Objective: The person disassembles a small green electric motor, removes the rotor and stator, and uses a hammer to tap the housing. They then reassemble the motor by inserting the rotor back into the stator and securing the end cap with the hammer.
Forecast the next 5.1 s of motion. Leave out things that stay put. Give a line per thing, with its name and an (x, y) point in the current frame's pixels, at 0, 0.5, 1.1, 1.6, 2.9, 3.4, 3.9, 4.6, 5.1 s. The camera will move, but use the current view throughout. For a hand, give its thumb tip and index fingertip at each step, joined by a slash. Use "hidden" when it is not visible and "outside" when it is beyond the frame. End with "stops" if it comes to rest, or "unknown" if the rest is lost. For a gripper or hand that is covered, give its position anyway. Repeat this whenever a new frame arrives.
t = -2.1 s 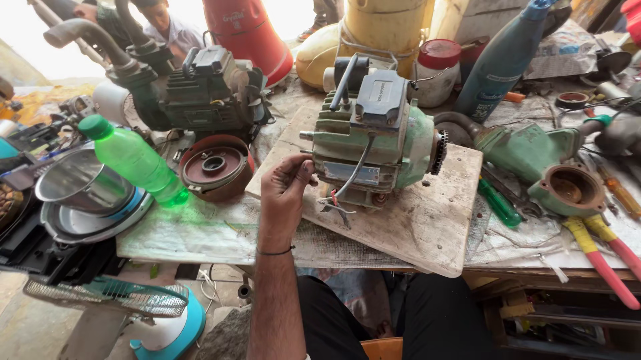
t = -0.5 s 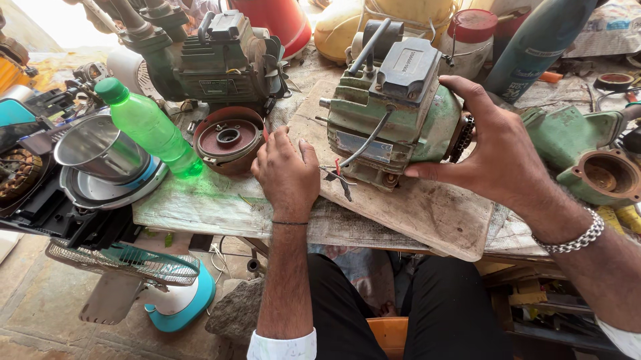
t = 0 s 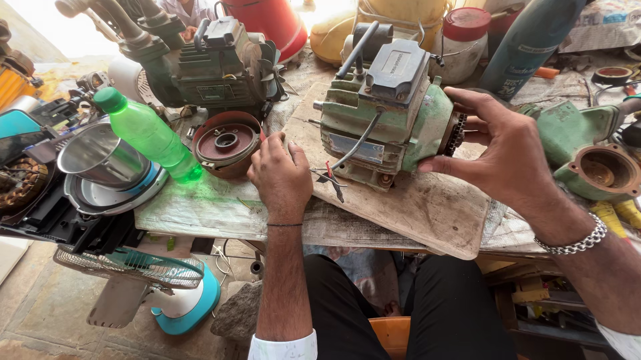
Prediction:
rotor with green end cap: (432, 128) (426, 129) (444, 139) (420, 133) (418, 132) (420, 132) (462, 147) (469, 146) (480, 137)
wooden board: (391, 193) (391, 193) (391, 193) (391, 193) (391, 193) (391, 193) (391, 193) (379, 193) (377, 187)
left hand: (294, 145)/(280, 134) (290, 146)/(277, 135) (284, 149)/(273, 139) (283, 151)/(272, 140) (285, 149)/(274, 140) (286, 149)/(275, 141) (287, 152)/(274, 142) (275, 157)/(268, 140) (284, 149)/(273, 138)
right hand: (423, 168)/(446, 90) (433, 171)/(455, 113) (456, 174)/(471, 124) (430, 170)/(446, 112) (403, 182)/(429, 89) (432, 164)/(454, 120) (470, 185)/(485, 106) (465, 190)/(489, 101) (469, 200)/(495, 174)

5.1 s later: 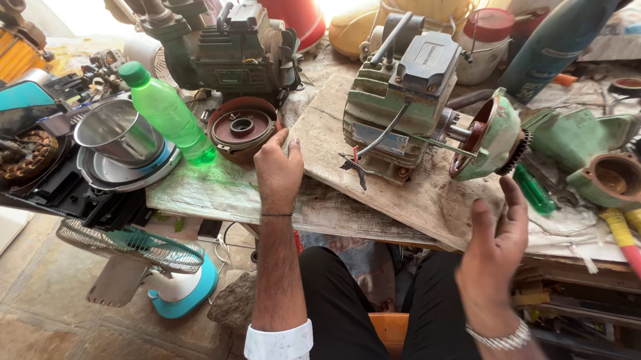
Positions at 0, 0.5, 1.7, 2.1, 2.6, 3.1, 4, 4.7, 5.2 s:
green finned motor housing: (399, 105) (416, 97) (408, 105) (406, 105) (405, 107) (406, 105) (408, 105) (404, 101) (404, 101)
rotor with green end cap: (491, 138) (504, 105) (499, 119) (494, 113) (495, 120) (497, 115) outside (529, 272) (427, 251)
wooden board: (391, 180) (403, 161) stops
left hand: (296, 139)/(284, 127) (312, 173)/(296, 168) (397, 169)/(355, 116) (389, 167)/(344, 114) (388, 170)/(342, 117) (388, 167)/(343, 116) (387, 168)/(341, 123) outside/(499, 207) (440, 275)/(351, 205)
right hand: (480, 198)/(505, 174) (551, 142)/(538, 132) (498, 162)/(487, 75) (497, 158)/(487, 72) (495, 164)/(477, 70) (513, 145)/(489, 66) (598, 210)/outside (517, 305)/(617, 269) (438, 287)/(480, 285)

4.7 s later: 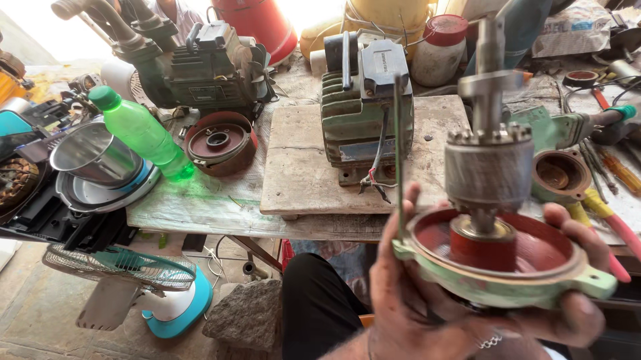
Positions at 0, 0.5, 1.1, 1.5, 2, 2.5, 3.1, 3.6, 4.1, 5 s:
green finned motor housing: (366, 108) (366, 108) (366, 108) (366, 108) (365, 104) (380, 106) (404, 110) (404, 114) (409, 118) (478, 117)
rotor with green end cap: (493, 260) (398, 247) (200, 185) (208, 178) (218, 171) (193, 209) (263, 196) (259, 199) (258, 196) (292, 210)
wooden board: (371, 168) (371, 168) (371, 168) (371, 168) (377, 162) (382, 170) (383, 179) (382, 184) (385, 187) (448, 203)
left hand: outside/(459, 200) (407, 269)/(324, 209) (209, 223)/(185, 150) (222, 194)/(193, 142) (236, 186)/(197, 143) (222, 226)/(166, 181) (299, 213)/(243, 163) (294, 219)/(242, 167) (289, 219)/(243, 163) (326, 240)/(268, 172)
right hand: (488, 293)/(572, 251) (413, 282)/(448, 276) (432, 149)/(471, 110) (390, 194)/(427, 141) (313, 156)/(423, 116) (357, 160)/(422, 95) (513, 122)/(496, 118) (518, 145)/(498, 132) (519, 150)/(494, 137) (574, 176)/(538, 167)

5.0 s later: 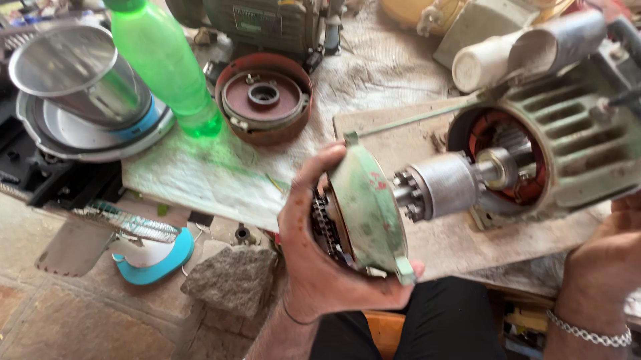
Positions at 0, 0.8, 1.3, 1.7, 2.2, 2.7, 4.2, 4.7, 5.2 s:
green finned motor housing: (566, 130) (515, 125) (503, 133) (502, 126) (495, 124) (503, 123) (417, 85) (457, 80) (527, 81)
rotor with green end cap: (366, 212) (372, 182) (367, 167) (396, 171) (423, 159) (414, 154) (401, 174) (461, 160) (508, 172)
wooden board: (491, 215) (455, 197) (447, 200) (451, 200) (447, 195) (471, 189) (435, 183) (465, 179) (513, 195)
left hand: (410, 264)/(338, 152) (411, 229)/(353, 128) (405, 215)/(351, 121) (421, 218)/(380, 123) (464, 222)/(402, 104) (445, 214)/(391, 84) (414, 138)/(336, 83) (469, 157)/(386, 90) (443, 164)/(401, 86)
right hand: outside/(604, 201) outside/(593, 180) outside/(584, 178) (639, 217)/(584, 180) (639, 212)/(576, 178) (530, 215)/(567, 194) (461, 185)/(469, 151) (498, 150)/(489, 126) (457, 223)/(589, 174)

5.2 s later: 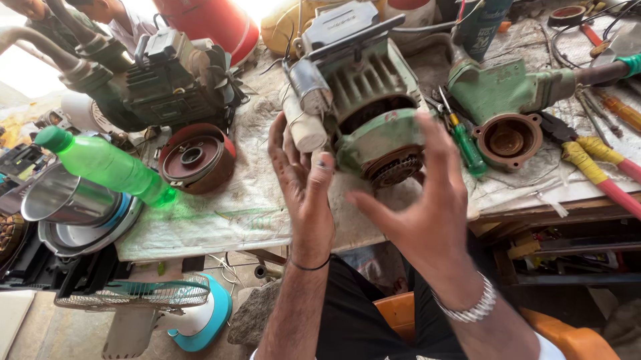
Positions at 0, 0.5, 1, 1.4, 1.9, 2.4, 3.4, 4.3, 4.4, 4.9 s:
rotor with green end cap: (386, 142) (387, 132) (414, 177) (439, 211) (434, 218) (411, 187) (411, 167) (406, 152) (403, 148) (382, 132)
left hand: (327, 158)/(280, 115) (330, 162)/(284, 114) (331, 161)/(284, 114) (359, 174)/(284, 117) (357, 174)/(281, 116) (354, 177)/(284, 122) (378, 189)/(292, 126) (372, 175)/(295, 129) (369, 170)/(295, 128) (345, 150)/(283, 118)
right hand: (358, 198)/(430, 120) (342, 158)/(417, 102) (363, 207)/(441, 135) (381, 244)/(464, 170) (380, 248)/(451, 179) (369, 221)/(430, 151) (371, 203)/(427, 129) (367, 188)/(430, 117) (364, 186)/(427, 116) (344, 172)/(419, 90)

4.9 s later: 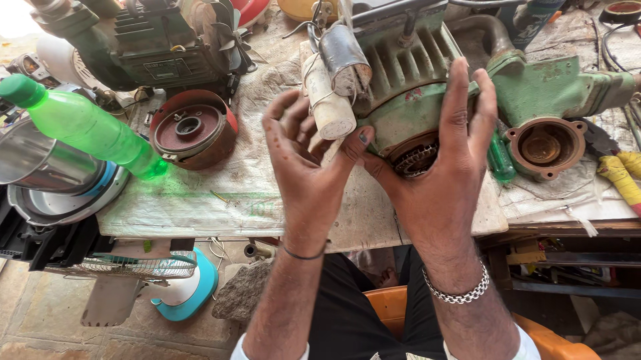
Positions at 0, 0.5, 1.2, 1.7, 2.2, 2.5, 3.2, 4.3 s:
green finned motor housing: (396, 55) (392, 52) (370, 58) (368, 60) (363, 60) (363, 61) (354, 62) (341, 67)
rotor with green end cap: (409, 120) (405, 117) (390, 123) (381, 123) (380, 126) (378, 126) (370, 127) (360, 129)
wooden board: (403, 155) (402, 162) (389, 162) stops
left hand: (365, 137)/(296, 91) (364, 135)/(321, 57) (344, 139)/(316, 93) (363, 170)/(349, 102) (362, 172)/(344, 103) (360, 174)/(343, 101) (353, 174)/(336, 106) (343, 169)/(330, 109)
right hand: (358, 160)/(462, 76) (456, 133)/(482, 70) (454, 94)/(457, 81) (520, 85)/(529, 67) (604, 106)/(628, 65) outside outside (640, 112)/outside

